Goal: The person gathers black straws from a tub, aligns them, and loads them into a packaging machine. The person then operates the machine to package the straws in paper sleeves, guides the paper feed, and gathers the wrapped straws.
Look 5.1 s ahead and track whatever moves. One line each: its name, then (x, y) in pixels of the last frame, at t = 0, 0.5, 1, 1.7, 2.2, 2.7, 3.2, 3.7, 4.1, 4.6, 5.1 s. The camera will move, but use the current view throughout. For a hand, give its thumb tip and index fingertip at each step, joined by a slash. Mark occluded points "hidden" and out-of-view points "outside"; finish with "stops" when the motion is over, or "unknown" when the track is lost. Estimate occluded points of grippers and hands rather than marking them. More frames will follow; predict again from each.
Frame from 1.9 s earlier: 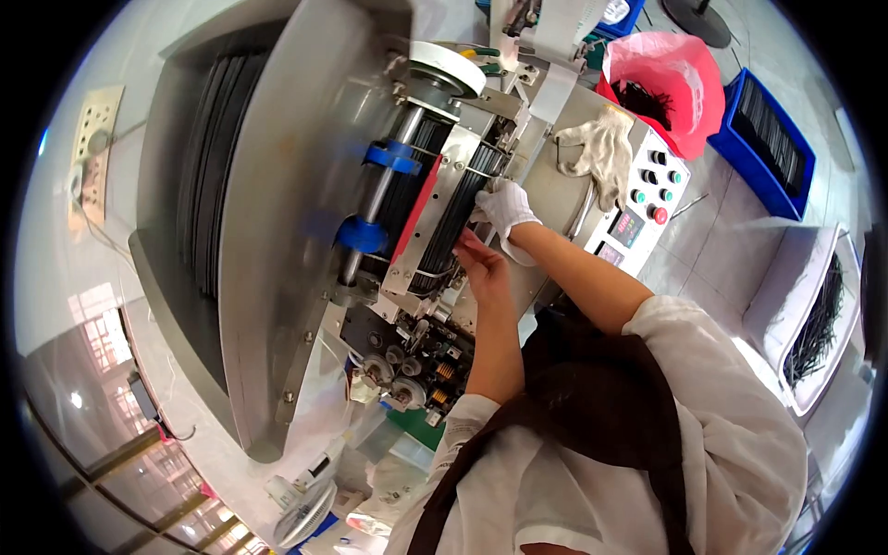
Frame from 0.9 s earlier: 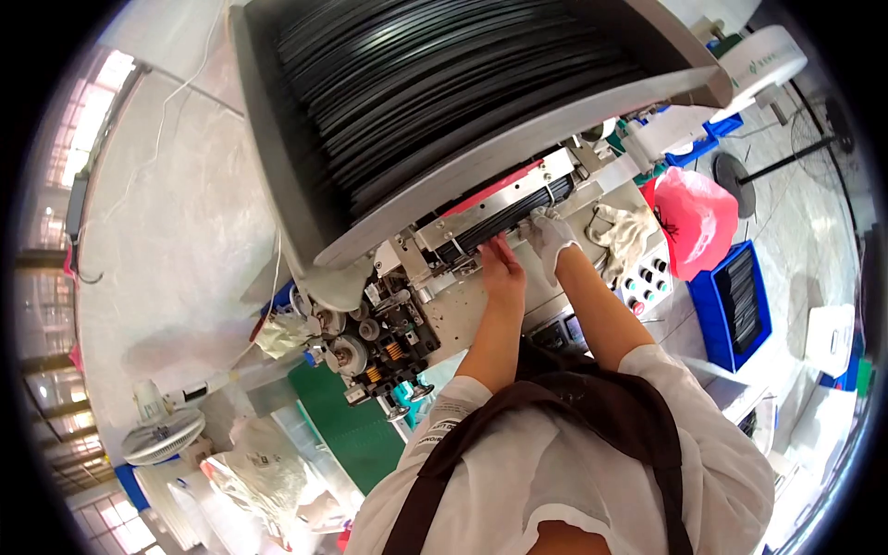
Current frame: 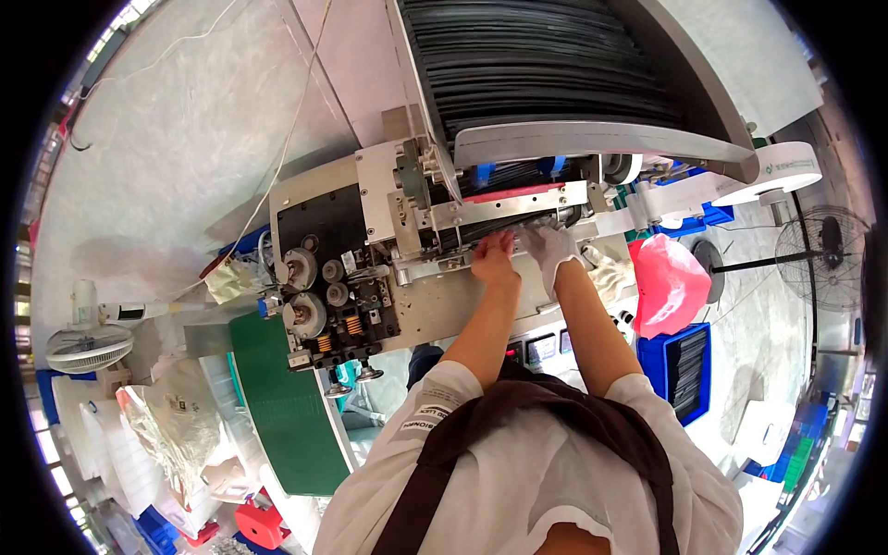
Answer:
thin metal tool: hidden hidden hidden hidden hidden hidden hidden (545, 226) (533, 251) (519, 276) (560, 302)
black straw: hidden hidden hidden hidden hidden hidden hidden hidden (518, 272) (497, 266) (504, 257)
right hand: (535, 228)/(535, 219) (530, 229)/(540, 216) (533, 216)/(531, 217) (529, 214)/(524, 218) (528, 215)/(525, 221) (522, 221)/(529, 228) (520, 221)/(524, 232) (521, 239)/(522, 242) (542, 279)/(532, 281) (569, 323)/(565, 305) (636, 322)/(631, 319)

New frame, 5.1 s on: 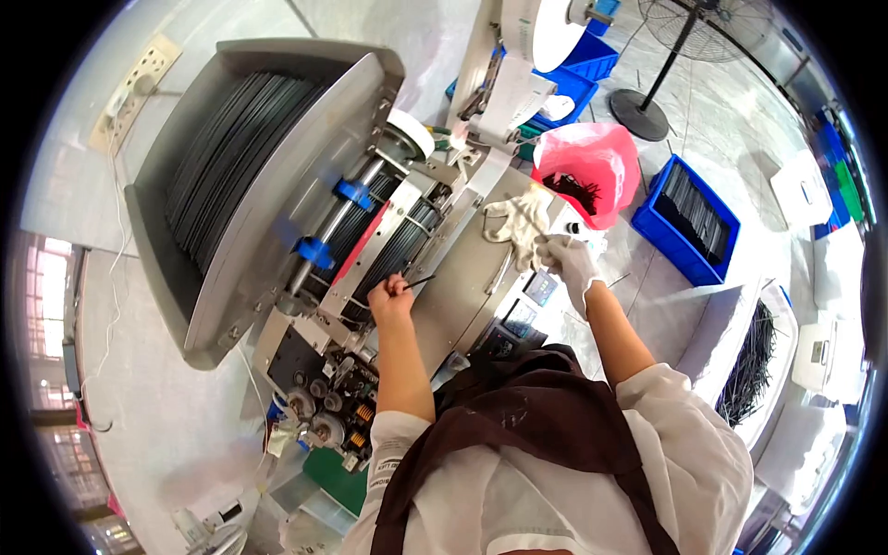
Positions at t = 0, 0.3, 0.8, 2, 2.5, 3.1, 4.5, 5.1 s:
black straw: (415, 283) (416, 286) (444, 302) hidden hidden hidden hidden hidden
white paper strip: (487, 173) (487, 173) (487, 173) (487, 173) (487, 173) (417, 348) (414, 339) (418, 358)
left hand: (387, 279)/(396, 271) (385, 277)/(398, 273) (414, 287)/(421, 279) (413, 408)/(413, 404) (424, 442)/(424, 434) (379, 388)/(364, 376) (393, 376)/(383, 354) (384, 391)/(374, 383)
right hand: (548, 242)/(544, 242) (525, 206)/(524, 203) (465, 301)/(465, 302) (471, 329)/(473, 331) (383, 351)/(382, 319) (392, 383)/(380, 368) (407, 371)/(382, 346) (408, 365)/(388, 334)

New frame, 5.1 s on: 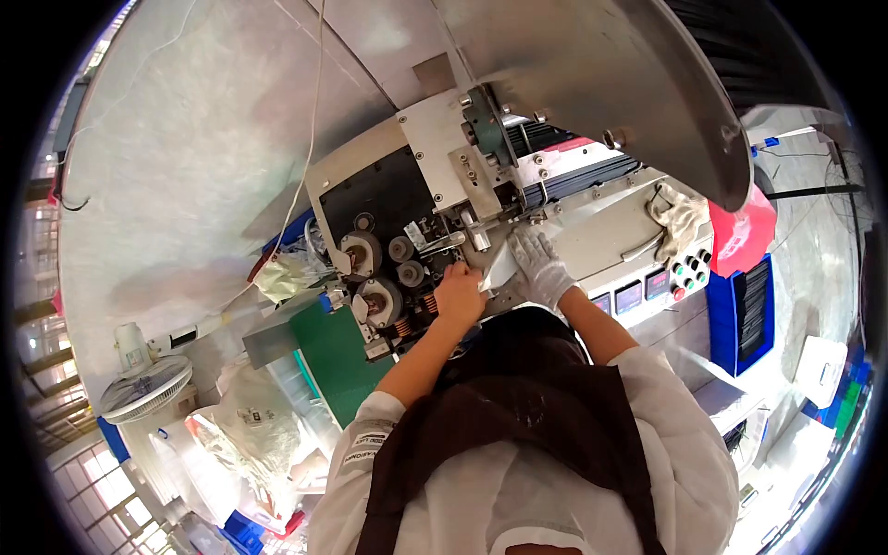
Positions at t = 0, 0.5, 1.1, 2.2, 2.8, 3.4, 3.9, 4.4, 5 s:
white paper strip: (498, 269) (473, 262) (450, 269) (421, 236) (408, 234) (420, 248) (443, 239) (447, 244) (454, 239)
left hand: (483, 293)/(476, 279) (470, 277)/(451, 264) (436, 292)/(430, 285) (391, 242)/(383, 247) (372, 235)/(366, 237) (395, 250)/(382, 257) (430, 249)/(417, 247) (423, 257)/(415, 256) (417, 242)/(410, 243)
right hand: (518, 278)/(518, 235) (508, 279)/(501, 240) (493, 279)/(485, 246) (583, 308)/(600, 276) unknown

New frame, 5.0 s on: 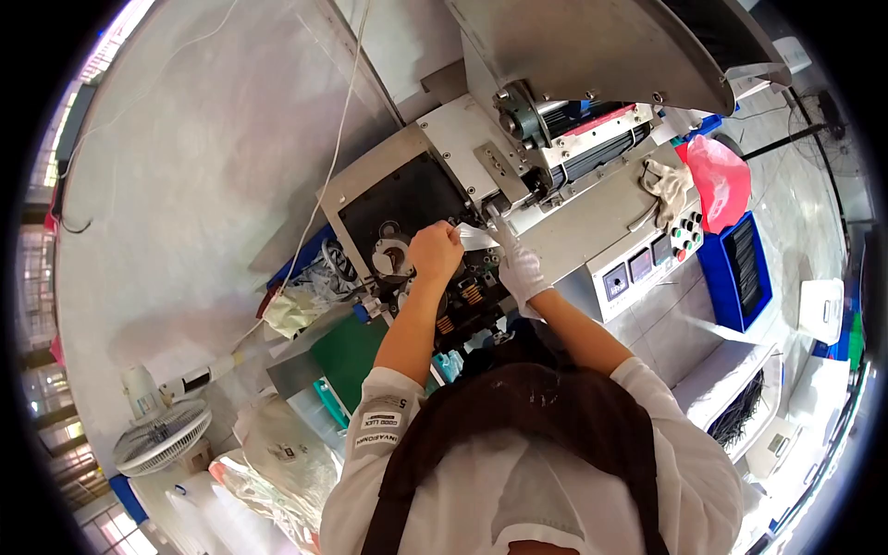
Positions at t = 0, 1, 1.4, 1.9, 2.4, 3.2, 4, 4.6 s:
white paper strip: (476, 237) (483, 234) (474, 244) (466, 250) (453, 256) (481, 243) (445, 261) (360, 327)
left hand: (457, 232)/(450, 235) (412, 253)/(405, 256) (409, 277)/(403, 283) (409, 282)/(402, 284) (399, 284)/(389, 285) (385, 296)/(377, 302) (368, 304)/(357, 311) (318, 359)/(314, 361)
right hand: (506, 256)/(502, 216) (516, 257)/(510, 249) (505, 241)/(500, 244) (499, 237)/(493, 244) (562, 293)/(556, 288) (672, 246)/(683, 229) (642, 294)/(653, 282) (604, 316)/(612, 304)

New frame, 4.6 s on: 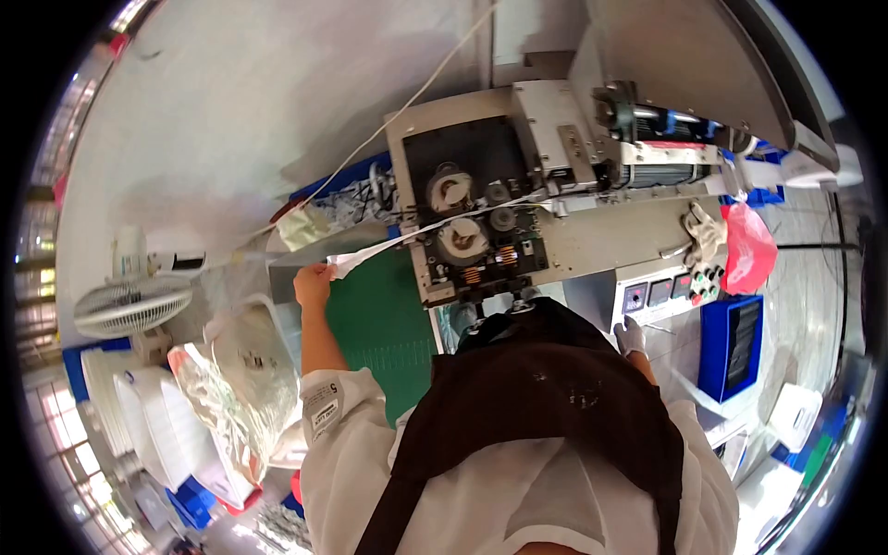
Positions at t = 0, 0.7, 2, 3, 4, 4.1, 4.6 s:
white paper strip: (402, 239) (355, 262) (355, 262) (355, 262) (355, 262) (355, 262) hidden
left hand: (331, 268)/(326, 269) (162, 424)/(160, 417) (301, 409)/(303, 417) (317, 324)/(332, 316) (790, 98)/(783, 84) (786, 101)/(778, 87) (771, 300)/(774, 285)
right hand: (616, 324)/(625, 317) (581, 309)/(585, 302) (571, 315)/(577, 306) (547, 318)/(551, 316) (666, 385)/(661, 382) (671, 384)/(667, 380) (659, 431)/(661, 431)

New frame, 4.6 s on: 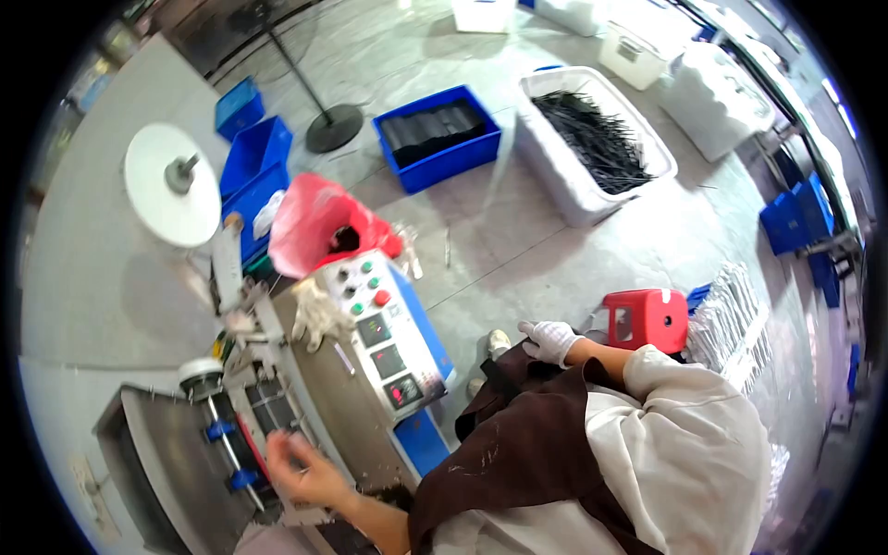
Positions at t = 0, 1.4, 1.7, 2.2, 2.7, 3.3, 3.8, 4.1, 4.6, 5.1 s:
left hand: (293, 447)/(279, 443) (613, 168)/(594, 180) (606, 181)/(584, 194) (595, 182)/(575, 194) (592, 175)/(569, 188) (590, 172)/(571, 188) (588, 171)/(571, 177) (592, 172)/(580, 175) (596, 184)/(583, 187) (592, 177)/(580, 181)
right hand: (527, 346)/(528, 332) (627, 161)/(631, 155) (595, 162)/(592, 157) (620, 148)/(610, 143) (591, 162)/(591, 162) (587, 167)/(589, 160) (580, 152)/(582, 163) (584, 162)/(582, 166) stops

